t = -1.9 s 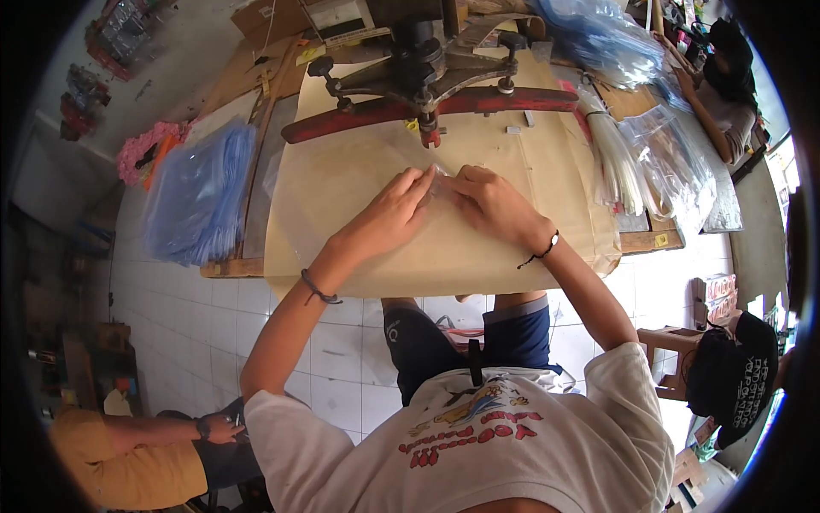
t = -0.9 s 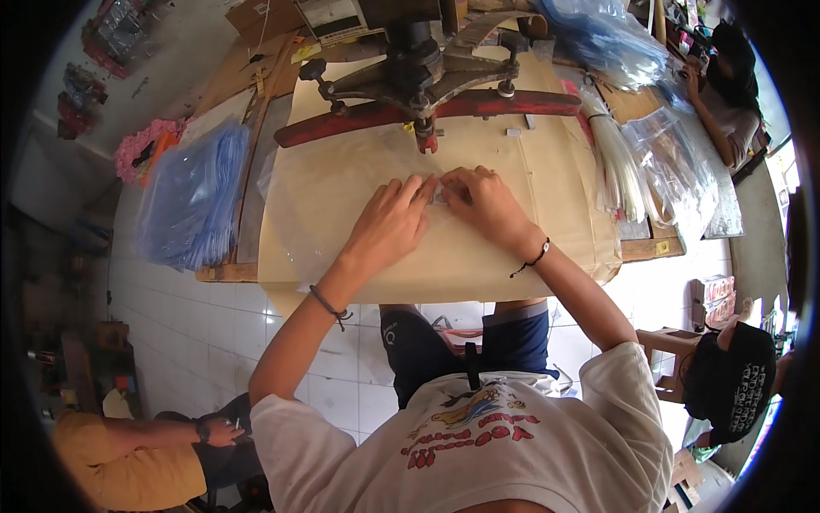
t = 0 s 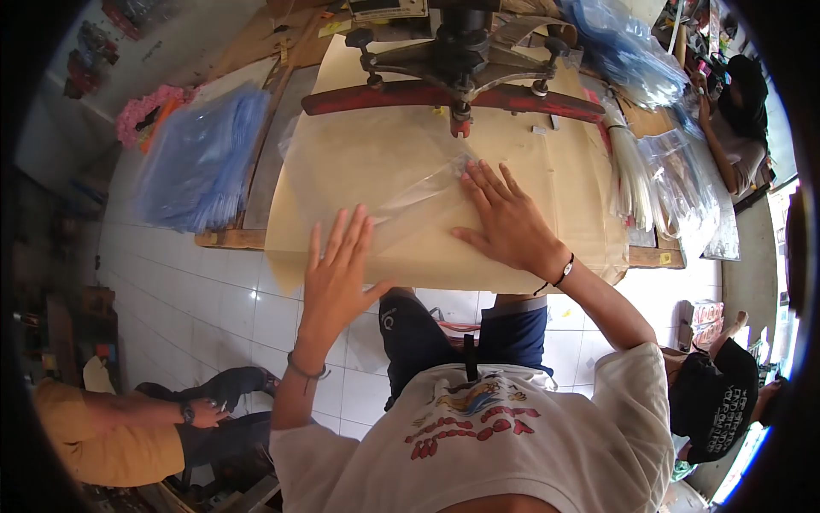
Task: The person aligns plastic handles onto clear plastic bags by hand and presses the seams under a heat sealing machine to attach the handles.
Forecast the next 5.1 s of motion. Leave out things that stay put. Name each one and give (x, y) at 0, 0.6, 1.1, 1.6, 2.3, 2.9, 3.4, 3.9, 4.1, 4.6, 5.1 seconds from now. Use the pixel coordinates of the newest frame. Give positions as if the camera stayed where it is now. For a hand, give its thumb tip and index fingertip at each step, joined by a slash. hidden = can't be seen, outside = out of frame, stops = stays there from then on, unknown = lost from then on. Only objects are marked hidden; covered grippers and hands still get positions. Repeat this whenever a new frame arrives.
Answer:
clear plastic bag: (372, 177) (365, 181) (360, 168) (347, 233) (381, 264) (372, 243) (360, 196) (394, 157) (423, 142) (477, 100) (477, 99)
left hand: (387, 274)/(369, 218) (347, 263)/(354, 237) (337, 246)/(334, 238) (447, 353)/(417, 341) (445, 332)/(444, 311) (424, 325)/(424, 309) (317, 262)/(326, 247) (325, 180)/(330, 166) (355, 147)/(357, 143) (409, 112)/(390, 101) (406, 130)/(398, 105)
right hand: (456, 228)/(469, 174) (450, 229)/(463, 176) (444, 229)/(451, 170) (485, 216)/(474, 205) (469, 270)/(467, 229) (460, 187)/(446, 187) (456, 161)/(446, 175) (491, 145)/(474, 141) (517, 140)/(505, 134) (548, 122)/(555, 116) (547, 139)/(544, 119)

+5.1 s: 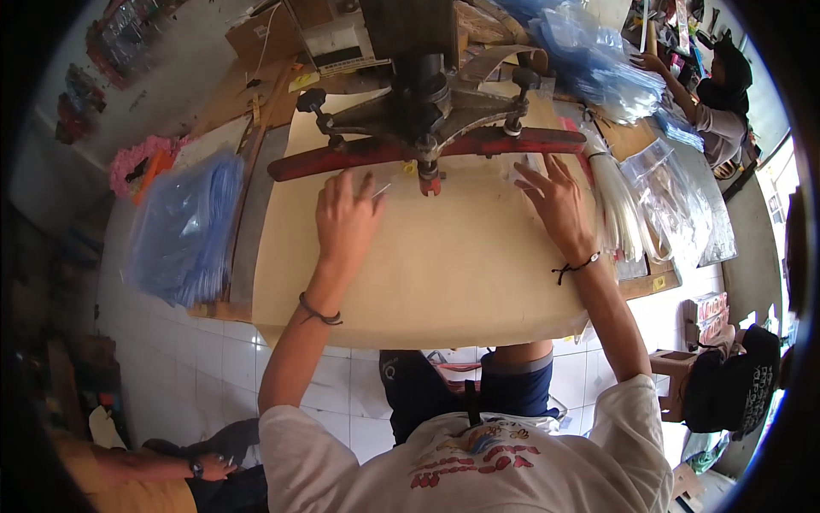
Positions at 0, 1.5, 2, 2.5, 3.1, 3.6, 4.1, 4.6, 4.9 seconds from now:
clear plastic bag: (446, 154) (451, 150) (453, 142) (445, 137) (450, 132) (460, 135) (461, 134) (455, 133) (448, 134)
left hand: (377, 195)/(366, 170) (391, 180)/(392, 175) (390, 183)/(398, 167) (401, 197)/(410, 171) (409, 200)/(411, 171) (401, 205)/(399, 174) (405, 203)/(408, 173) (397, 196)/(389, 187) (401, 201)/(389, 173)
right hand: (524, 185)/(518, 164) (518, 178)/(513, 164) (521, 180)/(510, 162) (517, 179)/(505, 155) (509, 192)/(516, 165) stops

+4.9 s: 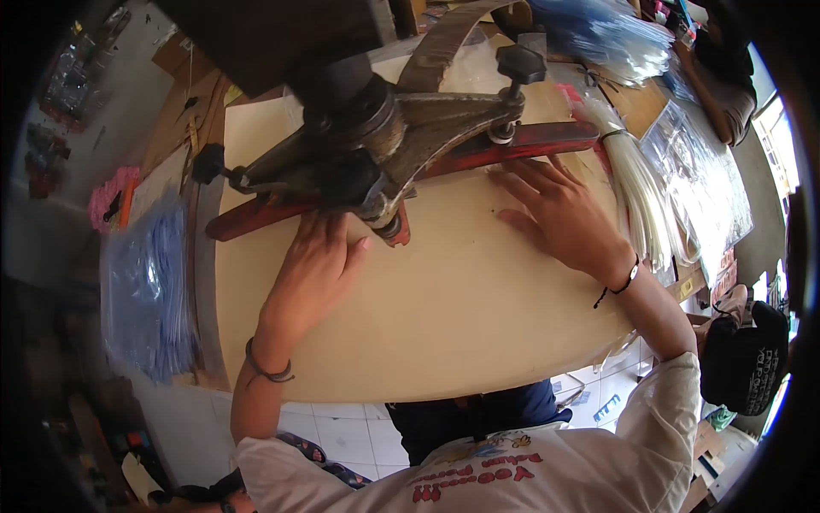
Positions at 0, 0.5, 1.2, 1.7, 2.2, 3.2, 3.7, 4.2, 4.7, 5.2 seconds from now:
clear plastic bag: (413, 139) (389, 149) (400, 146) (404, 138) (400, 139) (386, 140) (385, 143) (388, 140) (410, 146) (411, 141)
left hand: (363, 242)/(343, 204) (366, 247)/(355, 208) (391, 243)/(378, 234) (395, 240)/(368, 243) (387, 239)/(365, 237) (365, 249)/(341, 212) (358, 246)/(340, 204) stops
right hand: (505, 212)/(500, 171) (503, 214)/(493, 174) (497, 214)/(495, 170) (498, 216)/(495, 171) (501, 216)/(498, 171) (504, 217)/(496, 170) (508, 216)/(498, 173) (509, 217)/(500, 173) (501, 249)/(498, 203) (514, 232)/(536, 167)

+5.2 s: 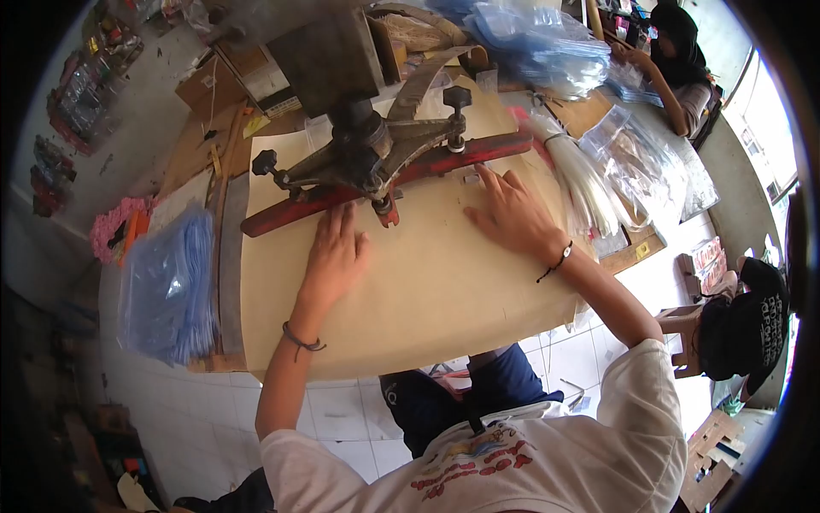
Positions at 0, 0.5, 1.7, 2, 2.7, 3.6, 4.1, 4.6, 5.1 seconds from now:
translucent plastic handle strip: hidden hidden hidden hidden hidden (630, 109) (515, 283) (424, 263) (414, 252)
left hand: (360, 235)/(348, 203) (360, 235)/(347, 204) (336, 331)/(340, 315) (337, 330)/(342, 316) (338, 332)/(342, 315) (379, 324)/(377, 311) (504, 329)/(516, 301) (390, 271)/(391, 267) (381, 259)/(373, 261)
right hand: (473, 212)/(485, 166) (472, 212)/(482, 174) (615, 207)/(615, 200) (611, 197)/(612, 188) (555, 133)/(550, 127) (640, 109)/(633, 93) (542, 257)/(536, 245) (462, 259)/(452, 245) (449, 250)/(448, 242)

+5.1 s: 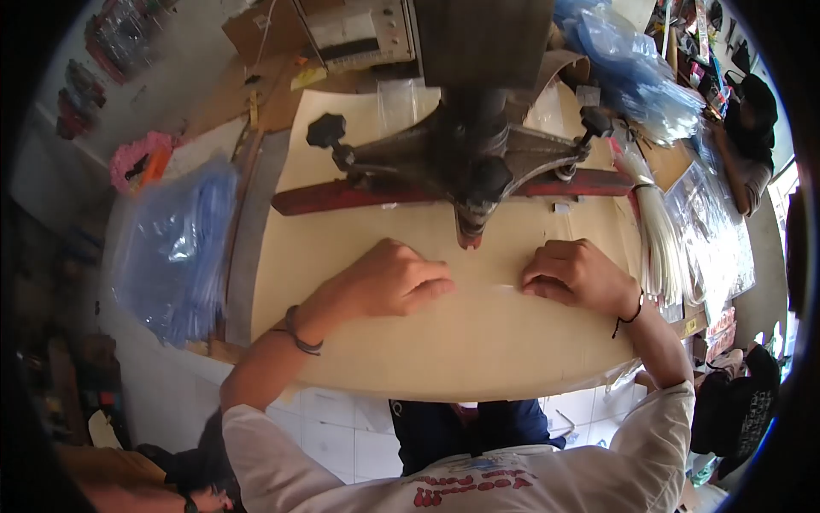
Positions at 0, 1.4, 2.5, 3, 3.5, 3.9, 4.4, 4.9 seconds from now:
translucent plastic handle strip: (489, 286) (484, 247) (480, 254) (480, 252) (480, 252) (480, 252) (481, 246) (492, 234)
left hand: (447, 285)/(436, 284) (423, 240)/(437, 231) (421, 235)/(427, 229) (418, 237)/(424, 232) (418, 237)/(425, 231) (420, 235)/(431, 226) (434, 240)/(428, 204) (412, 248)/(433, 203)
right hand: (530, 293)/(529, 282) (540, 261)/(524, 251) (534, 255)/(517, 249) (534, 257)/(518, 249) (533, 257)/(518, 249) (533, 257)/(518, 249) (536, 249)/(526, 242) (557, 233)/(532, 218)

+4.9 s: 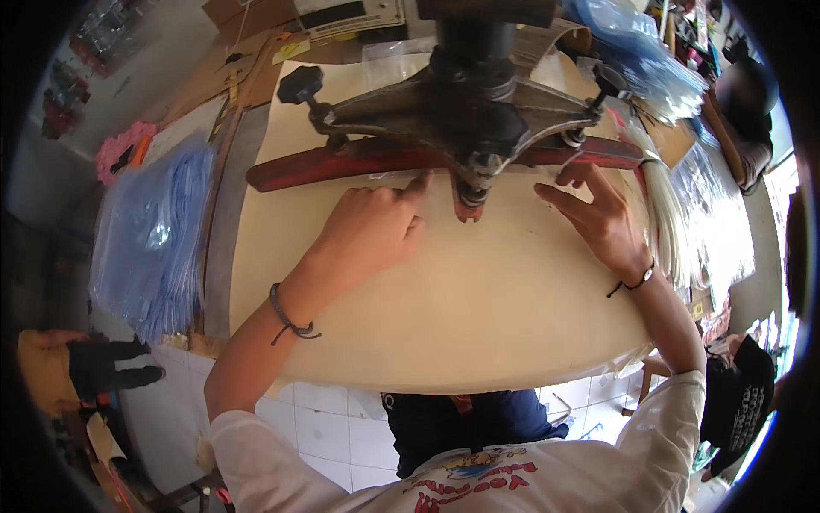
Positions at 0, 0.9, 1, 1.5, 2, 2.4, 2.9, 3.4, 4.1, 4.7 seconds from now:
left hand: (402, 222)/(425, 171) (402, 220)/(417, 171) (403, 220)/(417, 172) (404, 220)/(416, 171) (403, 221)/(415, 172) (400, 221)/(420, 169) (405, 219)/(417, 170) (405, 219)/(417, 171) (405, 221)/(416, 172) (407, 230)/(412, 190)
right hand: (565, 205)/(539, 187) (552, 210)/(543, 196) (550, 213)/(545, 201) (550, 216)/(547, 206) (547, 214)/(545, 202) (547, 212)/(546, 201) (548, 210)/(545, 201) (548, 210)/(547, 202) (547, 209)/(547, 203) (549, 220)/(546, 211)

